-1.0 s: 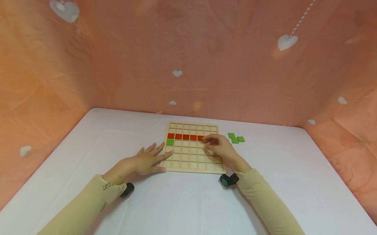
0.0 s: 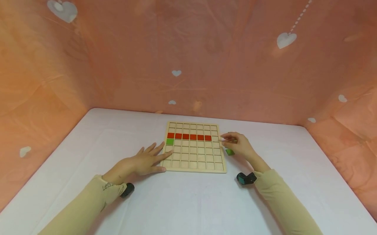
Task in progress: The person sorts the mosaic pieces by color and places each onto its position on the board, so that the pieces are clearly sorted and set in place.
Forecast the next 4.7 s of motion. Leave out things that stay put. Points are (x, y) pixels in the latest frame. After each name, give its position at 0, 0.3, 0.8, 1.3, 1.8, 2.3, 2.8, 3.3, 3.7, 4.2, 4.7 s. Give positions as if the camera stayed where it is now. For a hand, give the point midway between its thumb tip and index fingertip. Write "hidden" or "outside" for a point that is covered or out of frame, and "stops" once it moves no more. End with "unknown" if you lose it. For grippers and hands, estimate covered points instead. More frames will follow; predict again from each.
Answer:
green square mosaic tile: hidden hidden (228, 145) (228, 145) (228, 145) (226, 143) (223, 142) (216, 140) (211, 140) (205, 139) (198, 139)
right hand: (220, 140) (222, 141) (224, 143) (225, 144) (226, 145) (224, 143) (220, 142) (213, 140) (208, 140) (201, 140) (194, 140)

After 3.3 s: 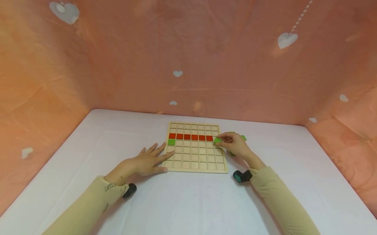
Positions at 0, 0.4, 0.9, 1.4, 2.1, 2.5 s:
green square mosaic tile: (217, 140) (212, 140) (206, 140) (199, 139) (189, 140) hidden
right hand: (214, 141) (209, 141) (203, 141) (196, 140) (185, 141) unknown

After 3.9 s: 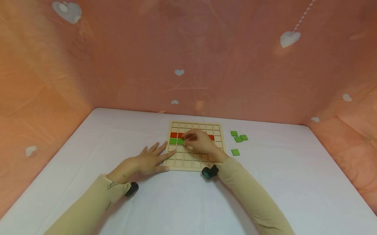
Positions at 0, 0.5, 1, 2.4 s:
right hand: (181, 140) (189, 141) (197, 141) (221, 143)

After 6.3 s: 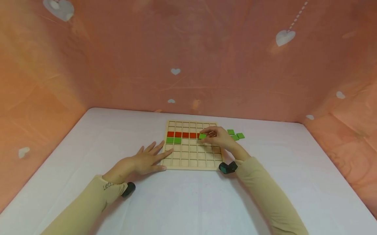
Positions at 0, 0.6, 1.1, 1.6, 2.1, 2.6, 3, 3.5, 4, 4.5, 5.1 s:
green square mosaic tile: (203, 136) (195, 137) (189, 138) (186, 140) stops
right hand: (198, 137) (190, 138) (185, 140) (183, 141) (183, 140) (192, 134) (201, 134) (213, 132) (222, 132) (231, 135) (231, 139)

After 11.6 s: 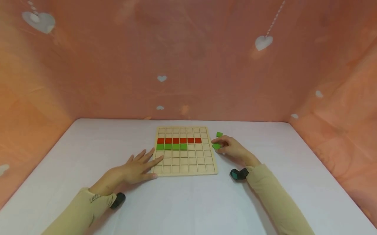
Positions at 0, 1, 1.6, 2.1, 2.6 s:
green square mosaic tile: (217, 146) (215, 144) (202, 144) (194, 146) (191, 147)
right hand: (212, 147) (213, 145) (199, 145) (191, 147) (189, 147)

